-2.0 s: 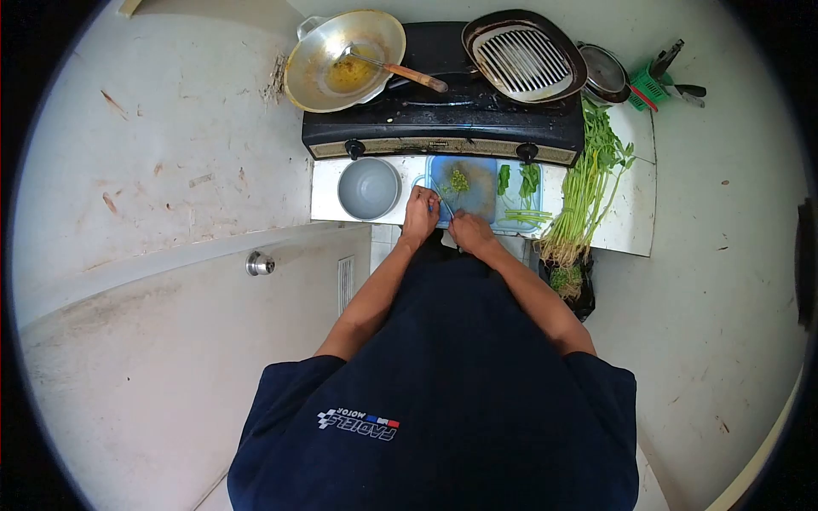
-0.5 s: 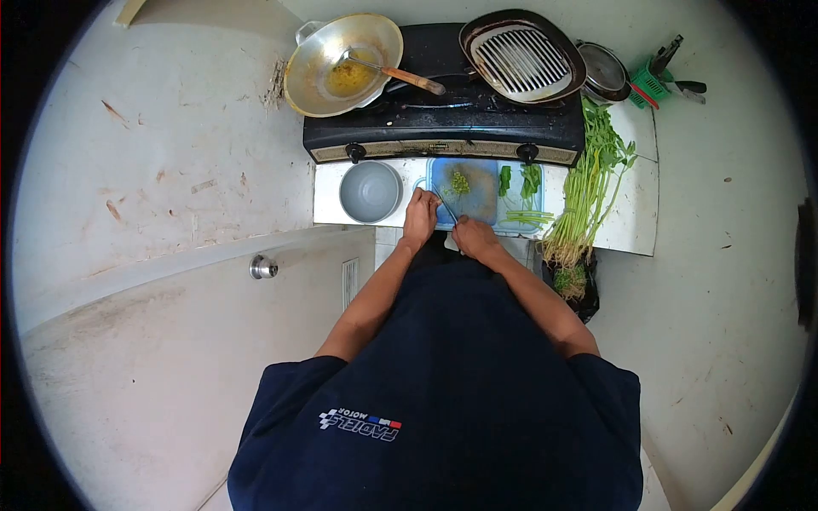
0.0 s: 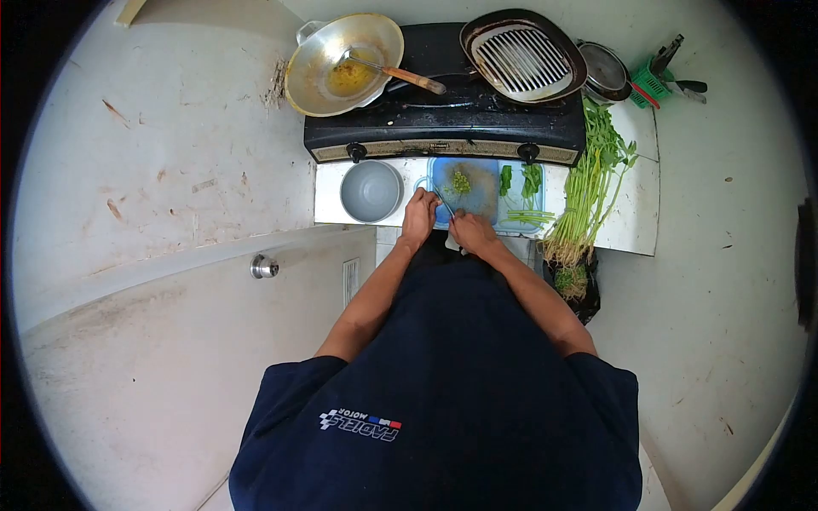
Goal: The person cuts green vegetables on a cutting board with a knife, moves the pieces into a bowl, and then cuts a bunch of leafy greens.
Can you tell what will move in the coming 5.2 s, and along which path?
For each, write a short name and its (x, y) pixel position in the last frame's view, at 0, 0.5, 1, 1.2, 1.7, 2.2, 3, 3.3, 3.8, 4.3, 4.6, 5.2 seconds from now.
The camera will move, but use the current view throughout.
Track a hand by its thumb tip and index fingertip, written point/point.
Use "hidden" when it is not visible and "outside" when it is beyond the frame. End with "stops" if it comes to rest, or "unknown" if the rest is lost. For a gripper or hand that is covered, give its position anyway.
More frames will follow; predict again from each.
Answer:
kitchen knife with red handle: (449, 208) (448, 210) (449, 211) (447, 210) (449, 211) (447, 209) (447, 211) (448, 207) (450, 214) (465, 200) (467, 194) (480, 201)
left hand: (436, 201)/(437, 200) (436, 203)/(437, 200) (434, 204)/(437, 201) (435, 203)/(437, 202) (435, 204)/(436, 202) (436, 204)/(435, 202) (435, 204)/(436, 202) (437, 206)/(437, 204) (436, 215)/(439, 208) (433, 211)/(435, 205) (449, 208)/(450, 185) (448, 202)/(464, 177)
right hand: (454, 220)/(461, 222) (455, 223)/(462, 223) (454, 225)/(461, 225) (453, 222)/(460, 221) (457, 227)/(463, 226) (451, 221)/(459, 221) (454, 224)/(460, 225) (454, 219)/(460, 218) (456, 228)/(464, 227) (466, 212)/(476, 211) (470, 210)/(486, 207) (486, 221)/(503, 213)

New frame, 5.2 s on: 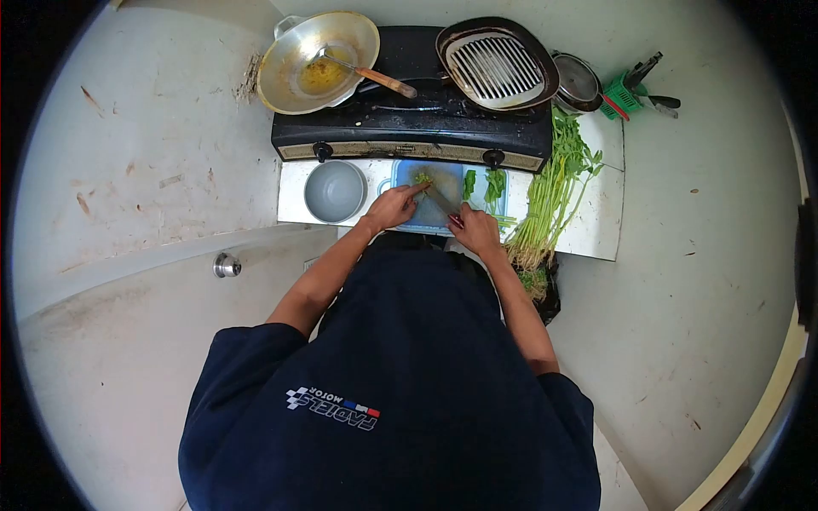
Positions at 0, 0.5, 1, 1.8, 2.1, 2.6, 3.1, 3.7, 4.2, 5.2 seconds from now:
kitchen knife with red handle: (444, 204) (445, 205) (460, 217) (493, 267) (518, 272) (536, 271) (535, 270) (484, 251) (453, 226) (444, 216)
trimmed celery stalks: (505, 221) (505, 221) (505, 221) (505, 221) (505, 224) (508, 222) (500, 214) (450, 216) (422, 202) (412, 196)
left hand: (412, 204)/(428, 180) (412, 204)/(420, 172) (425, 198)/(437, 171) (474, 208)/(485, 202) (501, 217)/(507, 211) (508, 224)/(510, 220) (511, 203)/(512, 199) (431, 202)/(430, 200) (400, 184)/(400, 185) (413, 201)/(412, 191)
right hand: (449, 225)/(466, 217) (446, 219)/(454, 233) (459, 225)/(455, 242) (488, 274)/(478, 284) (511, 282)/(503, 294) (530, 283)/(521, 295) (531, 283)/(526, 293) (488, 266)/(486, 274) (462, 239)/(466, 250) (451, 233)/(462, 241)

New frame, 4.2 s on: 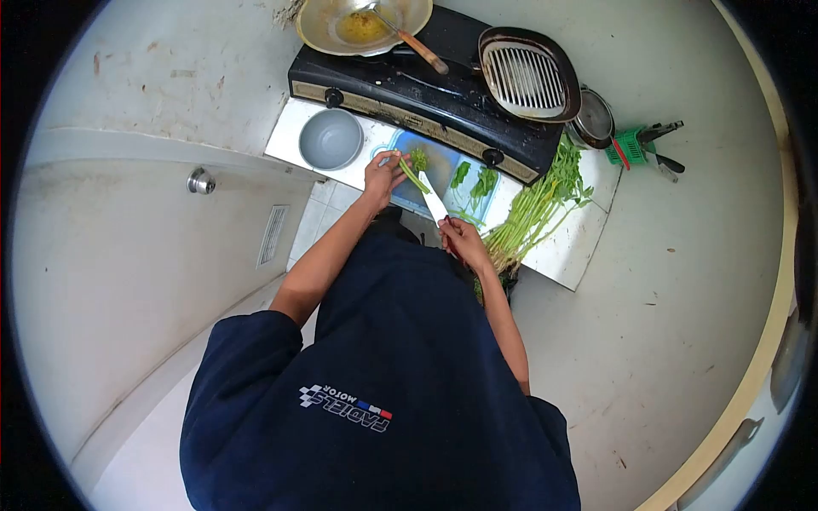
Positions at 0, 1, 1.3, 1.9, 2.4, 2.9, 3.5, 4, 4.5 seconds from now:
kitchen knife with red handle: (436, 207) (429, 196) (425, 192) (418, 190) (415, 187) stops
left hand: (398, 152)/(398, 153) (404, 172)/(406, 163) (401, 171)/(403, 163) stops
right hand: (440, 222)/(441, 234) (431, 213)/(438, 225) (427, 210)/(438, 218) (420, 207)/(432, 210) (416, 207)/(428, 207) (410, 204)/(422, 207) stops

